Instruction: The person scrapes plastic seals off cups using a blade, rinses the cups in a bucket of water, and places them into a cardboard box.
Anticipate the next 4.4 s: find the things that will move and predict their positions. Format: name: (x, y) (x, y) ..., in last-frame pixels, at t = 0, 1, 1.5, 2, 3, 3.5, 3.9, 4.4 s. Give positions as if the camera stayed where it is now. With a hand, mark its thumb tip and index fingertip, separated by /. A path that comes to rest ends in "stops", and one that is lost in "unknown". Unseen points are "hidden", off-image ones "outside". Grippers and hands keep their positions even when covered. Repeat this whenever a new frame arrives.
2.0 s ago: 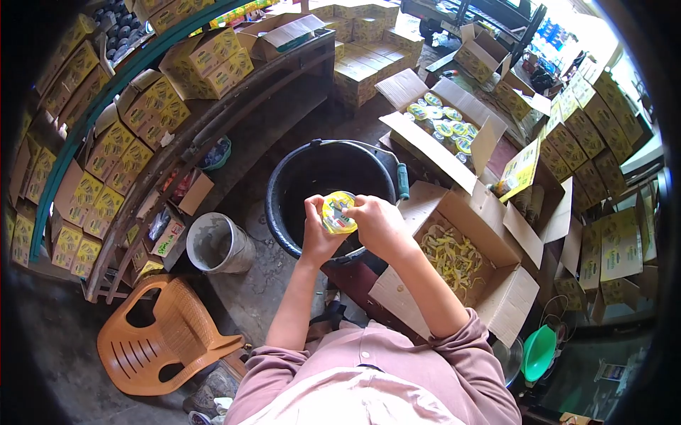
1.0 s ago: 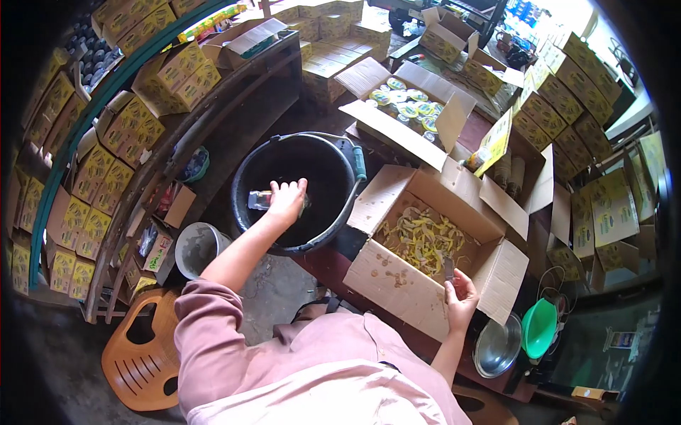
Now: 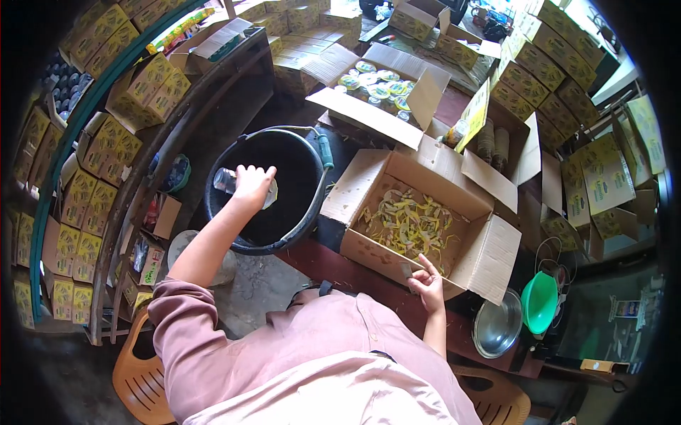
clear plastic cup with yellow seal: (243, 186) (247, 186) (257, 188) (252, 227) (255, 178) (400, 188) (424, 209) (428, 204)
flat metal blade: (409, 274) (413, 277) (439, 257) (439, 255) (444, 269) (467, 226) (455, 210) (452, 206)
left hand: (258, 194)/(270, 171) (257, 203)/(268, 182) (255, 201)/(266, 174) (244, 238)/(243, 224) (257, 177)/(253, 155) (411, 216)/(397, 173) (416, 233)/(419, 184) (421, 231)/(423, 184)
right hand: (409, 282)/(420, 256) (415, 284)/(417, 264) (437, 266)/(444, 248) (438, 266)/(445, 249) (447, 259)/(453, 248) (458, 237)/(469, 228) (472, 227)/(470, 217) (467, 227)/(466, 213)

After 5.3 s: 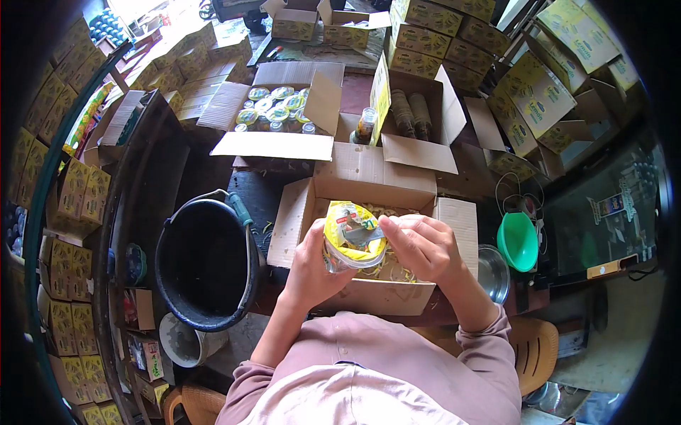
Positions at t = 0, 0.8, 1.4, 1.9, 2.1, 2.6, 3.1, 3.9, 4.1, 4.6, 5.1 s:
clear plastic cup with yellow seal: (352, 237) (357, 232) (358, 238) (361, 246) (361, 246) (359, 255) (359, 232) (361, 254) (361, 261) (350, 267) (350, 240)
flat metal blade: (366, 235) (368, 225) (369, 233) (368, 235) (370, 238) (364, 242) (372, 223) (405, 217) (403, 218) (393, 223) (403, 210)
left hand: (353, 261)/(336, 221) (359, 259)/(346, 222) (359, 269)/(353, 220) (360, 279)/(359, 233) (362, 281)/(365, 243) (356, 296)/(373, 269) (357, 263)/(348, 215) (364, 290)/(373, 255) (357, 299)/(374, 275) (318, 290)/(366, 293) (373, 265)/(341, 222)
right hand: (385, 238)/(379, 219) (387, 233)/(380, 200) (388, 236)/(385, 206) (387, 243)/(383, 211) (390, 245)/(386, 214) (383, 245)/(375, 215) (389, 230)/(383, 198) (382, 246)/(374, 219) (380, 250)/(372, 223) (377, 255)/(370, 246) (380, 239)/(373, 228)

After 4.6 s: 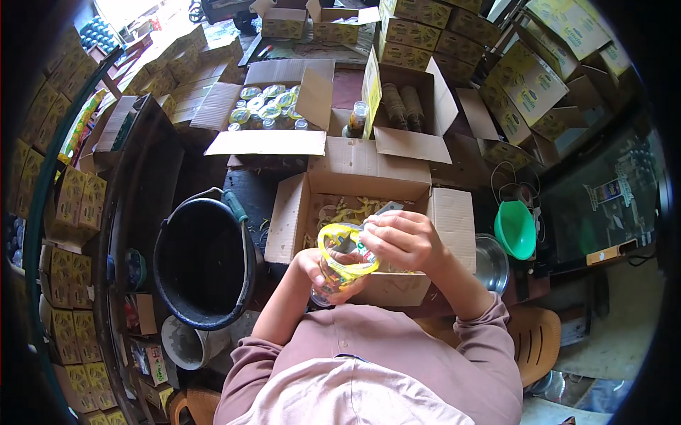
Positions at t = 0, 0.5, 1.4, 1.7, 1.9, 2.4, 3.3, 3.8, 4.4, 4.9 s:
clear plastic cup with yellow seal: (345, 256) (345, 230) (358, 241) (357, 243) (356, 244) (348, 253) (341, 257) (338, 258) (336, 260) (332, 260)
flat metal blade: (386, 210) (395, 197) (398, 204) (398, 206) (396, 207) (390, 212) (384, 217) (381, 217) (378, 219) (377, 222)
left hand: (314, 280)/(363, 281) (369, 255)/(334, 212) (361, 271)/(357, 220) (358, 282)/(364, 225) (356, 282)/(366, 225) (348, 282)/(365, 236) (336, 286)/(366, 238) (330, 284)/(365, 241) (327, 284)/(361, 255) (322, 281)/(365, 247)
right hand: (372, 244)/(364, 233) (373, 227)/(366, 216) (381, 232)/(376, 216) (380, 235)/(375, 222) (379, 238)/(374, 221) (375, 240)/(372, 224) (370, 245)/(361, 229) (369, 245)/(361, 230) (368, 247)/(359, 234) (367, 248)/(357, 236)

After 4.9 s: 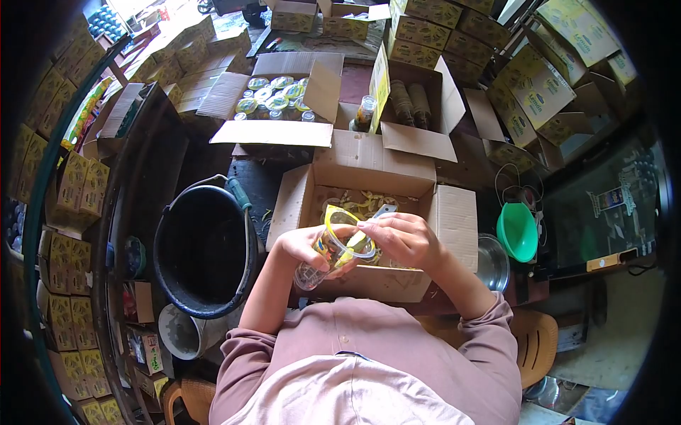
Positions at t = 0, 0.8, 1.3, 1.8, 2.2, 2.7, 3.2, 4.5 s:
clear plastic cup with yellow seal: (336, 250) (343, 259) (347, 260) (346, 258) (354, 240) (362, 225) (368, 229) (363, 231)
flat metal blade: (383, 212) (375, 238) (374, 242) (364, 249) (373, 223) (382, 216) (376, 227) (381, 224)
left hand: (325, 270)/(370, 238) (324, 296)/(363, 263) (322, 291)/(368, 268) (324, 283)/(369, 264) (340, 265)/(364, 212) (374, 249)/(359, 200) (373, 256)/(371, 212) (365, 263)/(375, 222)
right hand: (372, 239)/(363, 226) (384, 236)/(385, 235) (380, 238)/(387, 240) (378, 242)/(382, 237) (388, 225)/(389, 224) (396, 208)/(401, 214) (393, 217)/(399, 220) (398, 214)/(410, 226)

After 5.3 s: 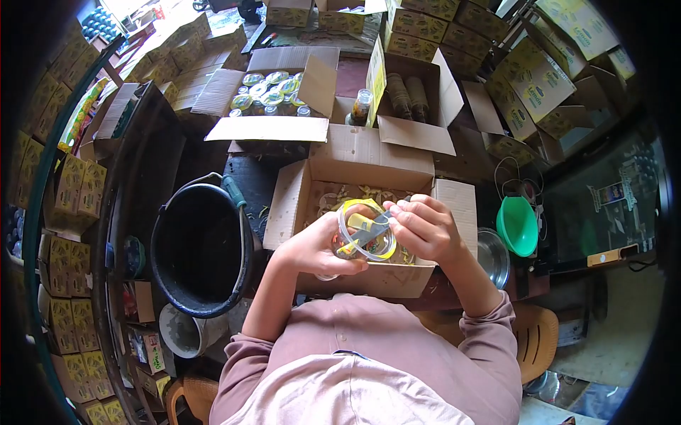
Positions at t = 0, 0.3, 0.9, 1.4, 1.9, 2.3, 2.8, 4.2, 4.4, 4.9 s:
clear plastic cup with yellow seal: (362, 233) (360, 233) (355, 233) (365, 210) (362, 209) (369, 213) (375, 221) (376, 247) (373, 252) (371, 269)
flat metal blade: (375, 228) (372, 228) (369, 229) (375, 212) (380, 212) (381, 213) (380, 211) (379, 229) (378, 231) (376, 239)
left hand: (363, 267)/(377, 219) (360, 270)/(378, 218) (351, 268)/(372, 228) (380, 232)/(364, 184) (383, 226)/(361, 184) (388, 235)/(369, 192) (385, 249)/(377, 201) (373, 286)/(391, 253) (365, 291)/(388, 249) (355, 301)/(387, 265)
right hand: (391, 221)/(403, 229) (389, 225)/(400, 228) (384, 227)/(393, 225) (395, 203)/(401, 208) (401, 205)/(414, 217) (398, 203)/(407, 209) (397, 202)/(405, 204) (391, 216)/(405, 217) (391, 217)/(404, 221) (386, 232)/(397, 234)

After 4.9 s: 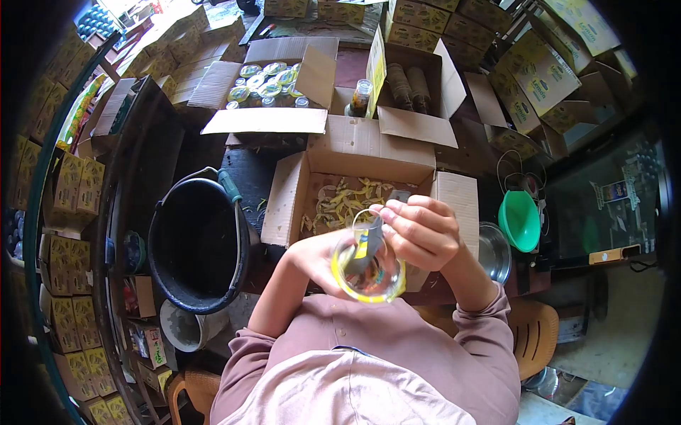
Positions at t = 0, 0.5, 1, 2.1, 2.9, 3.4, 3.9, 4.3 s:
clear plastic cup with yellow seal: (367, 269) (363, 271) (347, 264) (357, 226) (337, 205) (334, 205) (324, 203) (328, 210)
flat metal blade: (372, 237) (372, 240) hidden (363, 216) (403, 202) (362, 219) (393, 205) (357, 228)
left hand: (350, 303)/(384, 265) (346, 310)/(382, 278) (334, 306)/(366, 267) (362, 234)/(309, 160) (342, 215)/(270, 157) (335, 214)/(270, 155) (328, 215)/(262, 158) (326, 220)/(278, 163)
right hand: (383, 230)/(395, 232) (382, 220)/(396, 225) (402, 220)/(395, 219) (374, 239)/(377, 235) (420, 219)/(422, 222) (380, 230)/(383, 233) (405, 219)/(409, 222) (367, 231)/(373, 234)

